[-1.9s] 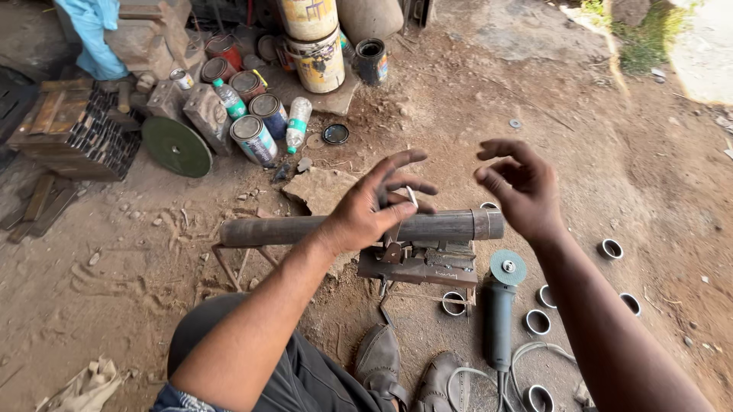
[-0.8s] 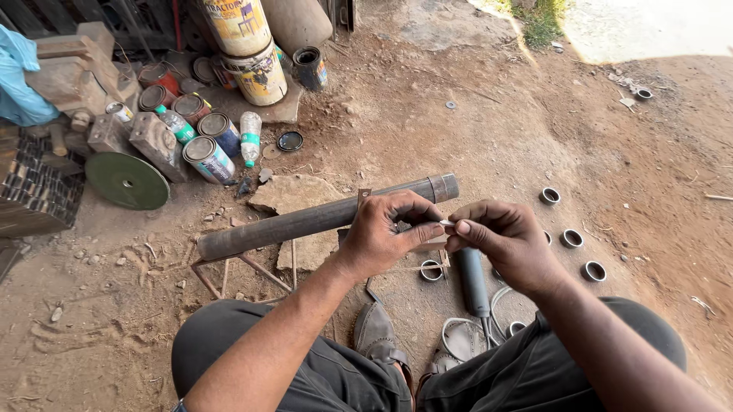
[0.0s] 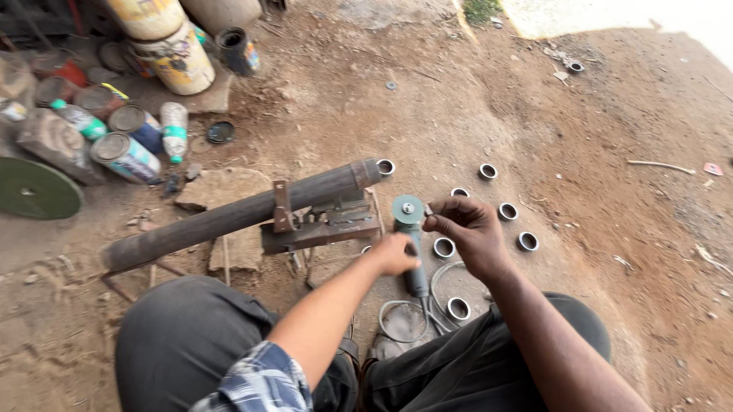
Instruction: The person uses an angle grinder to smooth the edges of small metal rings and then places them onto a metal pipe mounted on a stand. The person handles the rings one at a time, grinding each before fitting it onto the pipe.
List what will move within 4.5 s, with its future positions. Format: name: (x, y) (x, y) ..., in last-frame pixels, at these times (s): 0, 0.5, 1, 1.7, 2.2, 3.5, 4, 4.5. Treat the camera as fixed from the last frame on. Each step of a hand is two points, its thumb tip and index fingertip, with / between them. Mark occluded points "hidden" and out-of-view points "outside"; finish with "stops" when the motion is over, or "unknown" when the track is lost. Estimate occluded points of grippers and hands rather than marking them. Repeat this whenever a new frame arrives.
small white chalk stick: (428, 211) (429, 195) (431, 190) (430, 197) (445, 178) hidden hidden hidden
angle grinder with green disc: (412, 250) (398, 230) (397, 229) (397, 228) (395, 231) (462, 191) (476, 176) (471, 177)
left hand: (420, 264)/(415, 250) (411, 279)/(416, 260) (407, 281)/(417, 265) (415, 285)/(418, 266) (421, 290)/(416, 274) (469, 218)/(465, 197) (495, 173)/(470, 169) (483, 170)/(466, 180)
right hand: (433, 220)/(429, 211) (433, 203)/(436, 194) (434, 197)/(434, 190) (433, 204)/(429, 194) (449, 185)/(444, 176) (493, 206)/(487, 205) (499, 201)/(500, 199) (492, 202)/(492, 201)

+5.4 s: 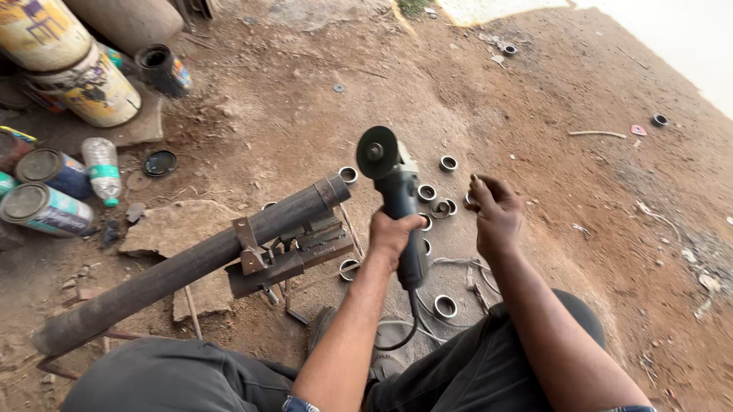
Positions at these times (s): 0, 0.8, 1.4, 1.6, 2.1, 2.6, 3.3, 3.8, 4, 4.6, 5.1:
small white chalk stick: (474, 179) (454, 176) (452, 173) (453, 174) (454, 179) (467, 173) (468, 173) hidden hidden hidden hidden
angle grinder with green disc: (400, 206) (410, 208) (412, 207) (412, 207) (411, 206) (411, 206) (410, 206) (417, 207) (430, 205) (443, 211) (413, 197)
left hand: (423, 220)/(412, 210) (419, 236)/(398, 213) (422, 236)/(397, 211) (422, 236)/(399, 211) (422, 235)/(399, 212) (421, 234)/(400, 212) (420, 234)/(400, 212) (434, 227)/(424, 212) (447, 225)/(442, 208) (463, 232)/(455, 215) (430, 218)/(415, 200)
right hand: (476, 184)/(472, 178) (459, 182)/(459, 176) (458, 182)/(456, 176) (459, 182)/(457, 177) (462, 187)/(460, 183) (473, 182)/(469, 175) (475, 179)/(468, 173) (472, 185)/(466, 177) (456, 192)/(464, 173) (471, 184)/(455, 178) (500, 173)/(494, 165)

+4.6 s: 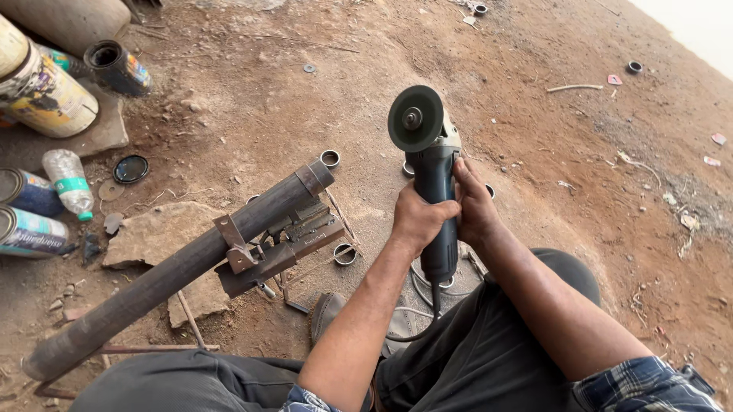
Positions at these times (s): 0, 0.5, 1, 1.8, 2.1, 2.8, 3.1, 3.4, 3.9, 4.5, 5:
small white chalk stick: hidden hidden (473, 140) (451, 147) (451, 149) (445, 153) (442, 153) (418, 178) (438, 159) (434, 158) (431, 162)
angle grinder with green disc: (434, 189) (402, 178) (402, 182) (407, 186) (407, 188) (405, 187) (405, 187) (400, 190) (397, 197) stops
left hand: (456, 209)/(447, 192) (421, 198)/(404, 180) (420, 204)/(397, 185) (419, 211)/(394, 186) (420, 212)/(395, 186) (418, 213)/(393, 188) (417, 212)/(392, 187) (413, 213)/(390, 190) (411, 218)/(388, 200) stops
right hand: (460, 158)/(445, 153) (490, 144)/(484, 136) (474, 149)/(476, 139) (458, 157)/(457, 149) (457, 157)/(456, 151) (451, 162)/(448, 157) (448, 164)/(447, 158) (431, 187)/(429, 183) (448, 168)/(443, 162) (440, 164)/(441, 159) (425, 180)/(422, 177)

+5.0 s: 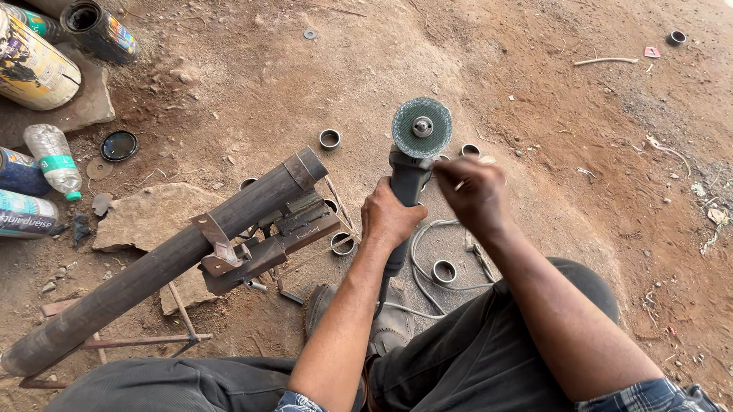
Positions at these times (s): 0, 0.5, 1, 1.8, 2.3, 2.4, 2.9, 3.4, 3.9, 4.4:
small white chalk stick: (443, 151) (439, 156) (424, 163) (419, 178) (461, 160) (469, 159) (446, 173) (442, 180) (440, 184) (432, 188)
angle grinder with green disc: (405, 187) (394, 208) (394, 227) (398, 231) (388, 246) stops
left hand: (421, 212)/(397, 191) (408, 227)/(388, 215) (411, 236)/(389, 235) (412, 237)/(388, 238) (422, 252)/(394, 245) (451, 312)/(410, 270) (399, 374)/(354, 326) outside/(271, 378) outside/(258, 387) outside/(254, 383)
right hand: (435, 173)/(431, 168) (452, 165)/(442, 157) (434, 168)/(426, 162) (431, 177)/(424, 169) (473, 165)/(465, 157) (484, 166)/(476, 157) (461, 178)/(454, 170) (458, 184)/(451, 177) (450, 189)/(442, 182) (447, 192)/(438, 186)

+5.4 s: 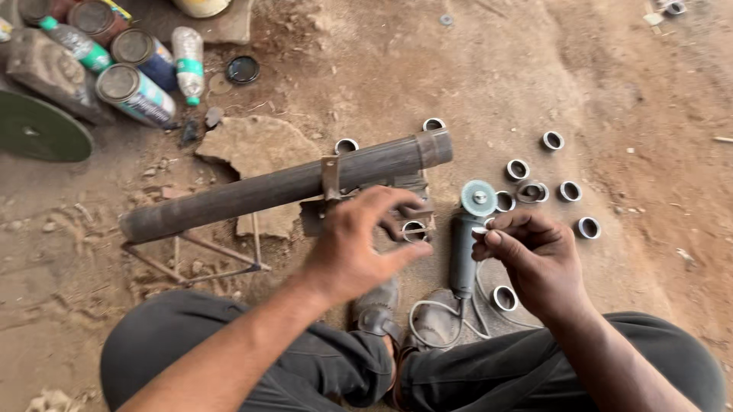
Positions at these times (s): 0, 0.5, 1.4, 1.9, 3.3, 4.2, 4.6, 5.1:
small white chalk stick: (480, 230) (447, 247) (450, 252) stops
left hand: (426, 251)/(417, 213) (444, 251)/(438, 244) (447, 256)/(442, 245) (445, 257)/(441, 248) (441, 252)/(437, 246) (444, 261)/(438, 255) (440, 260)/(438, 255) (438, 256)/(436, 250)
right hand: (497, 239)/(492, 234) (463, 256)/(458, 252) (463, 254)/(445, 253) (466, 256)/(458, 250) (461, 276)/(454, 267) (455, 275)/(452, 266) (454, 276)/(450, 267) (463, 265)/(449, 258)

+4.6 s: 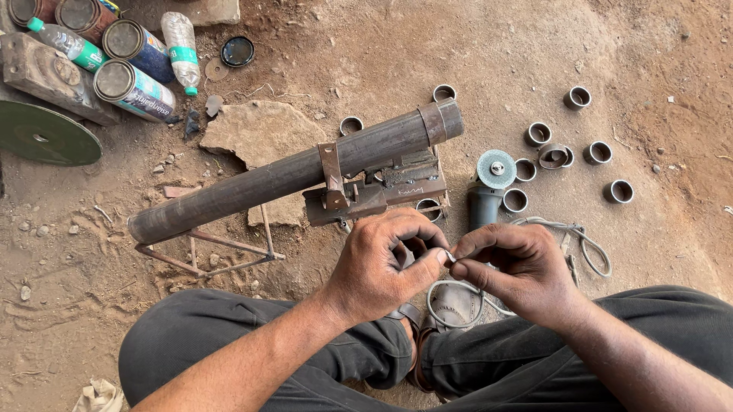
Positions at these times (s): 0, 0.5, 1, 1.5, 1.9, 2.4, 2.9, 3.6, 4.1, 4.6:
small white chalk stick: (450, 256) (452, 251) (453, 251) (458, 250) (465, 240) (462, 247) (447, 280) (462, 218) (440, 144) (414, 119)
long dark metal pipe: (298, 172) (298, 172) (298, 172) (298, 172) (298, 172) (298, 172) (298, 172) (298, 172) (269, 189) (285, 179)
left hand: (440, 260)/(438, 253) (438, 255)/(436, 247) (444, 257)/(439, 244) (444, 258)/(439, 248) (445, 257)/(439, 243) (449, 258)/(442, 246) (433, 294)/(436, 284) (274, 127)/(270, 120) (292, 191)/(288, 174) (300, 207)/(286, 151)
right hand: (461, 271)/(457, 260) (470, 260)/(454, 251) (471, 257)/(451, 249) (463, 263)/(466, 247) (473, 251)/(470, 236) (472, 261)/(469, 233) (461, 285)/(449, 270) (479, 222)/(472, 207) (441, 138)/(436, 134) (414, 113)/(410, 114)

